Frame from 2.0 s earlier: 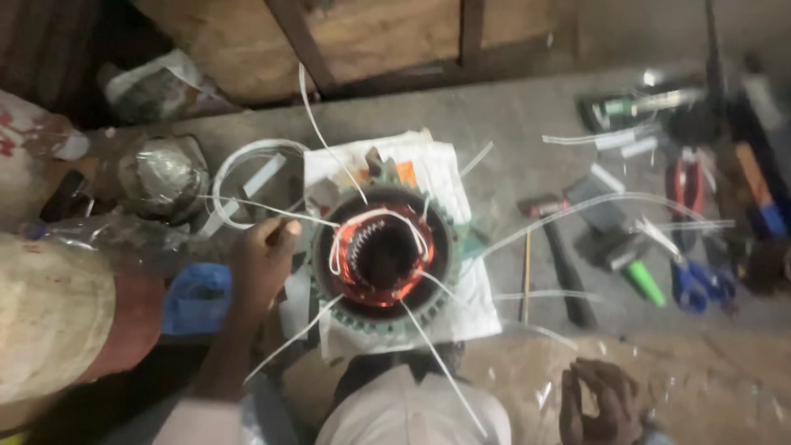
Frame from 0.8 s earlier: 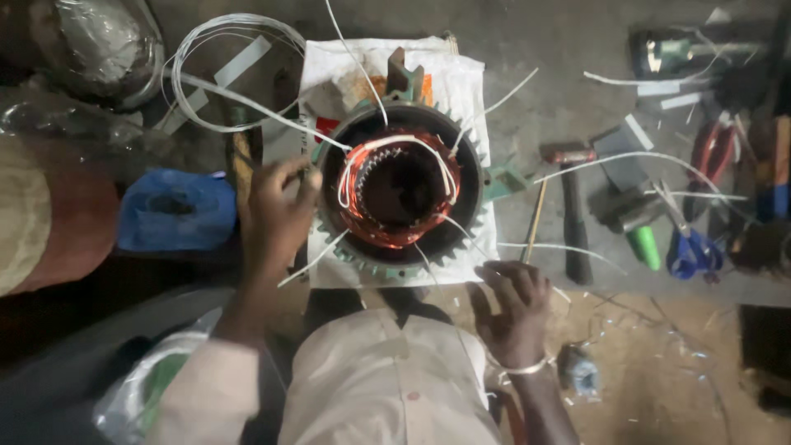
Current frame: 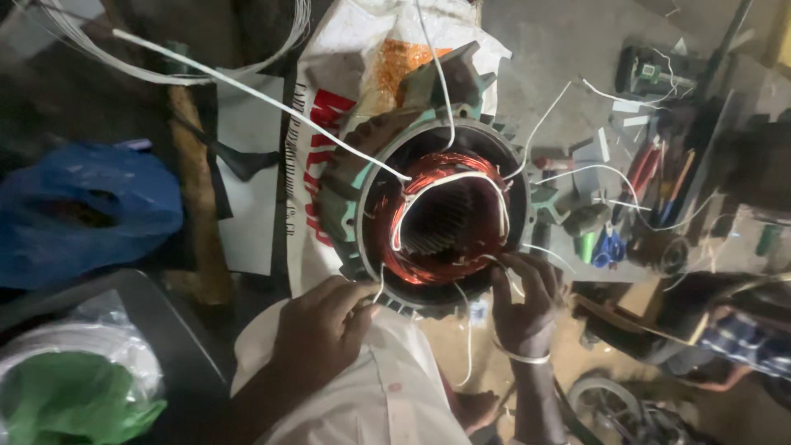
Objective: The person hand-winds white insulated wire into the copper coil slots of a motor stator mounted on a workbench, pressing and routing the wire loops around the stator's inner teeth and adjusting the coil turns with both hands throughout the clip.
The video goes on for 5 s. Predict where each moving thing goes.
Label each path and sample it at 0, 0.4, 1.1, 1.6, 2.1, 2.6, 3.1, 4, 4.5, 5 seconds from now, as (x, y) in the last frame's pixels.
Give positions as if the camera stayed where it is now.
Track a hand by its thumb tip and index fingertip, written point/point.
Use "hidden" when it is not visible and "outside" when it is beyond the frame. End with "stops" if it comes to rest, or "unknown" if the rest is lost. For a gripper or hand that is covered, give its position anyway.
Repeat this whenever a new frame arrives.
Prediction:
left hand: (372, 307)/(372, 285) (382, 296)/(380, 263) (356, 302)/(374, 267) outside/(231, 439) outside (286, 341)/(276, 299) (233, 325)/(224, 293) (355, 318)/(351, 306) (348, 308)/(348, 292) (331, 324)/(336, 305)
right hand: (498, 270)/(505, 260) (486, 300)/(494, 291) (493, 292)/(502, 283) (720, 408)/(753, 398) (707, 397)/(736, 389) (702, 350)/(733, 346) (673, 335)/(705, 333) (462, 310)/(465, 280) (453, 310)/(463, 278) (465, 348)/(470, 340)

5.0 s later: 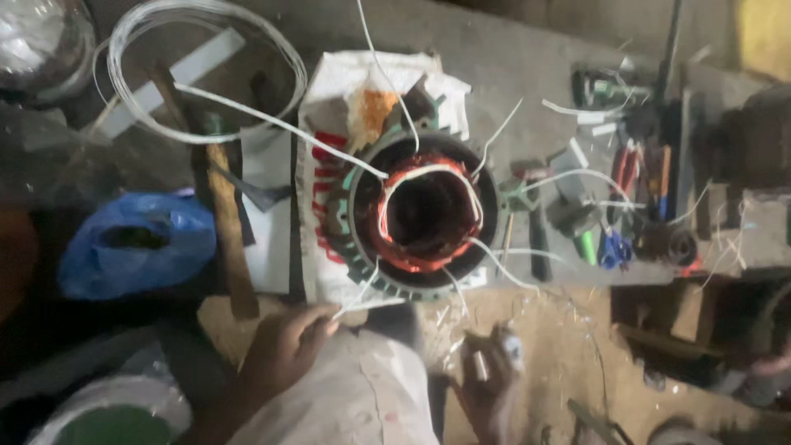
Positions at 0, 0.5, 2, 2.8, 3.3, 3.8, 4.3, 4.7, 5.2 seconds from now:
left hand: (331, 323)/(335, 307) (361, 317)/(363, 275) (384, 293)/(384, 259) (379, 287)/(385, 258) (381, 288)/(390, 259) (385, 294)/(391, 263) (389, 305)/(395, 264) (391, 288)/(392, 271) (386, 298)/(393, 270)
right hand: (466, 346)/(469, 337) (390, 312)/(400, 277) (459, 280)/(440, 205) (488, 264)/(457, 211) (495, 253)/(491, 237) (500, 250)/(496, 245) (493, 246)/(485, 240) (497, 242)/(491, 236) (490, 248)/(485, 236)

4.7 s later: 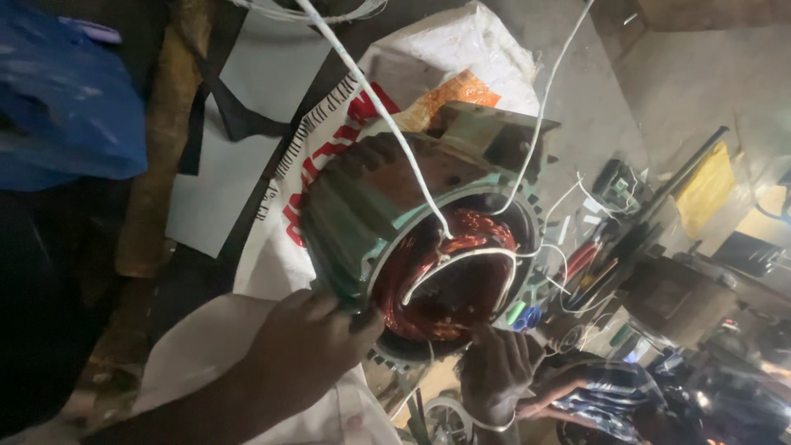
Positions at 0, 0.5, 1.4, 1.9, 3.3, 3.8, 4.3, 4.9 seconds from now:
short white-sleeved lead wire: (554, 210) (554, 210) (554, 210) (554, 210) (554, 210) (554, 210) (554, 210) (536, 220)
left hand: (354, 340)/(367, 324) (342, 348)/(366, 320) (371, 202)/(359, 195) (383, 198)/(377, 187) (305, 308)/(351, 272) (318, 309)/(344, 278) (294, 311)/(328, 276) (280, 360)/(336, 280)
right hand: (482, 333)/(480, 324) (471, 333)/(475, 321) (435, 366)/(450, 366) (445, 369)/(459, 369) (315, 379)/(385, 319) (390, 297)/(445, 257) (438, 263)/(470, 202) (558, 206)/(561, 182)

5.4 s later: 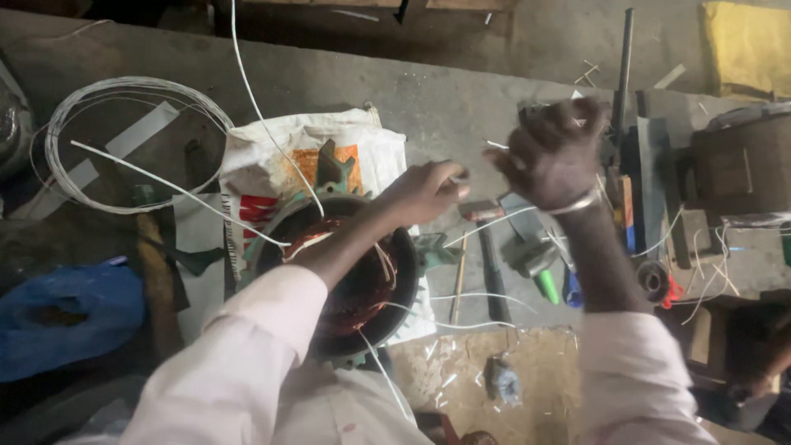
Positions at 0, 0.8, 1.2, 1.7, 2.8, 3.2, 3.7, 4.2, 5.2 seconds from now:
short white-sleeved lead wire: (445, 188) (420, 208) (415, 195) (427, 177) (409, 220) (400, 240) hidden hidden (368, 249)
left hand: (472, 187)/(465, 168) (432, 204)/(446, 192) (432, 206)/(431, 170) (426, 183)/(442, 180) (416, 200)/(427, 199) (390, 225)/(402, 228) (362, 257)/(362, 263) (355, 269)/(351, 266) (238, 399)/(248, 362)
right hand: (485, 151)/(514, 148) (455, 189)/(457, 185) (449, 219)/(460, 168) (440, 198)/(432, 189) (447, 188)/(422, 206) (401, 228)/(392, 215) (369, 244)/(381, 235) (367, 238)/(396, 207) (374, 289)/(388, 268)

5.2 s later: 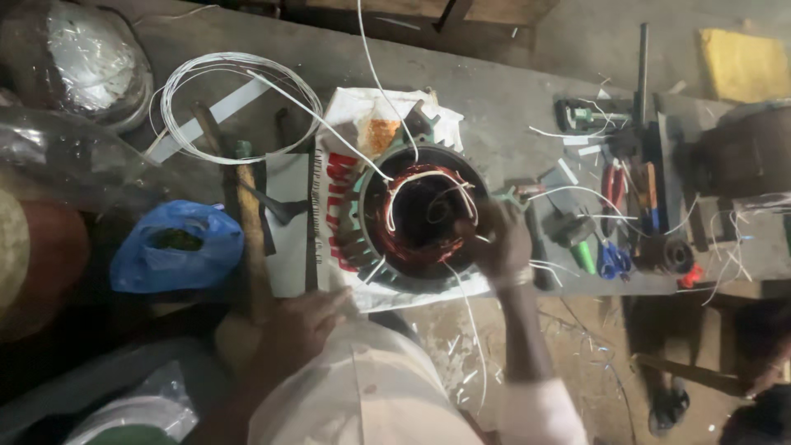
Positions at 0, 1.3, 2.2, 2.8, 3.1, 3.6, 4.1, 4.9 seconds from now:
left hand: (339, 317)/(347, 286) (339, 299)/(333, 294) (384, 302)/(385, 256) (387, 289)/(389, 254) (381, 293)/(390, 257) (379, 294)/(385, 257) (380, 286)/(388, 252) (387, 285)/(384, 250)
right hand: (459, 225)/(472, 206) (461, 315)/(464, 309) (392, 303)/(405, 252) (385, 228)/(400, 184) (423, 192)/(431, 165) (470, 189)/(473, 176) (446, 200)/(468, 172) (388, 237)/(389, 189)

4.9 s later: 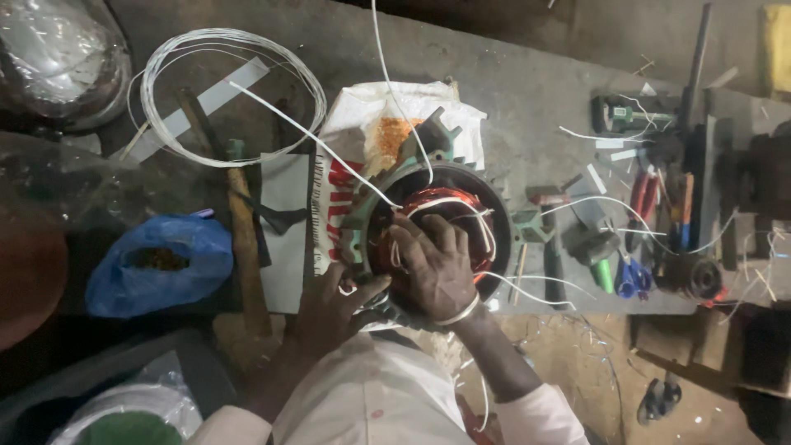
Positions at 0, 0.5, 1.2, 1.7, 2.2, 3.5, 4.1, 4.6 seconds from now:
left hand: (387, 316)/(386, 278) (386, 319)/(388, 279) (384, 321)/(386, 278) (384, 314)/(392, 285) (388, 316)/(390, 284) (383, 314)/(384, 281) (380, 312)/(388, 285) (397, 115)/(402, 86)
right hand: (391, 270)/(395, 222) (487, 205)/(480, 175) (450, 212)/(486, 186) (423, 307)/(410, 286) (407, 261)/(398, 218) (431, 240)/(442, 205) (455, 214)/(440, 178) (432, 128)/(425, 94)

